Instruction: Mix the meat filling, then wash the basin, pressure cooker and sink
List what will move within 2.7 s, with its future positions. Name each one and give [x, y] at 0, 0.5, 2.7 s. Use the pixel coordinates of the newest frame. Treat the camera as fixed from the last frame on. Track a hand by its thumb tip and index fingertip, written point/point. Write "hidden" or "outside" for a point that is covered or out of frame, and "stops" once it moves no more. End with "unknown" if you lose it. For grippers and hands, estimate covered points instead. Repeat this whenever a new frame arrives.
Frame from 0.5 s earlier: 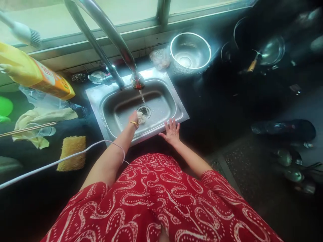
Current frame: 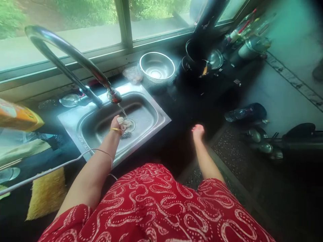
small white cloth: [122, 122] [130, 118] [126, 121]
left hand: [119, 115]/[121, 119] [128, 112]/[126, 114] [111, 112]/[110, 109]

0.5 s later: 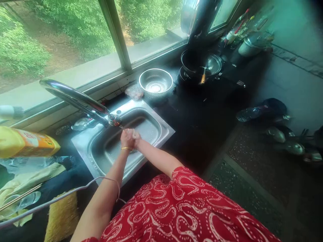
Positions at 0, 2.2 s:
left hand: [132, 129]/[130, 131] [116, 131]/[115, 128]

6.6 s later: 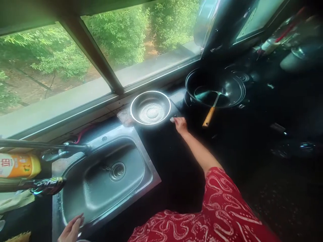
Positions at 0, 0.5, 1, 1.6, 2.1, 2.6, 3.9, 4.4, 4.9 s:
small white cloth: [173, 120] [166, 125] [168, 132] [146, 149] [130, 210] outside [197, 196] hidden hidden
left hand: [80, 216]/[81, 215] [82, 220]/[84, 217] [91, 215]/[94, 213] [89, 241]/[93, 234] outside outside outside outside outside
right hand: [176, 121]/[174, 119] [168, 128]/[164, 126] [167, 138]/[163, 134] [150, 153]/[144, 149] [131, 224]/[129, 207] outside [179, 204]/[175, 202] [131, 209]/[141, 198] unknown

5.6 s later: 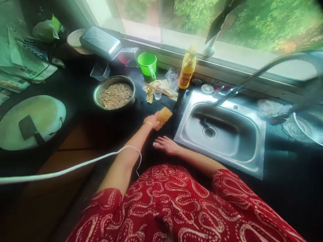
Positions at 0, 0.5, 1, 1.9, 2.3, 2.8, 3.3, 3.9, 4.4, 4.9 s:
small white cloth: hidden [167, 111] [163, 104] [181, 92] [190, 88] [212, 84] [212, 87] [212, 94] [215, 88] [212, 88]
yellow loofah sponge: [164, 116] [102, 141] hidden hidden [168, 120] stops
left hand: [159, 121]/[158, 113] [103, 147]/[101, 145] unknown
right hand: [161, 147]/[153, 144] [170, 117]/[167, 114] [165, 106]/[165, 104] [181, 94]/[179, 93] [190, 87]/[189, 89] [205, 87]/[204, 84] [197, 87]/[199, 85] [203, 92]/[209, 90] [202, 82]/[212, 82] [202, 87]/[203, 83]

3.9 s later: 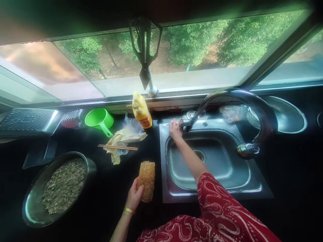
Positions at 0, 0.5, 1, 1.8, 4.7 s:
small white cloth: [179, 122] [180, 114] [177, 115] [173, 119] [216, 120]
left hand: [144, 184]/[142, 176] [144, 184]/[143, 177] [143, 184]/[143, 177] [144, 184]/[143, 177] [165, 161]/[163, 155]
right hand: [170, 124]/[175, 118] [165, 113]/[173, 109] [167, 118]/[167, 114] [167, 126]/[167, 122] [217, 124]/[212, 120]

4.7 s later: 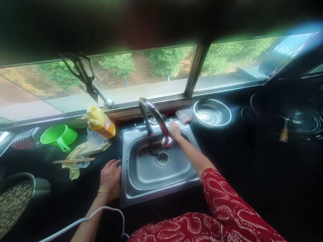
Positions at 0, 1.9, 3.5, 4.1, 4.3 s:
small white cloth: [171, 124] [151, 120] [172, 117] [177, 115] [182, 116]
round metal drain cover: [153, 120] hidden hidden [139, 124] [139, 124]
left hand: [119, 167]/[120, 162] [149, 118]/[148, 121] unknown
right hand: [171, 127]/[168, 124] [154, 117]/[151, 118] [174, 118]/[174, 115] [175, 118]/[174, 116] [181, 115]/[182, 113]

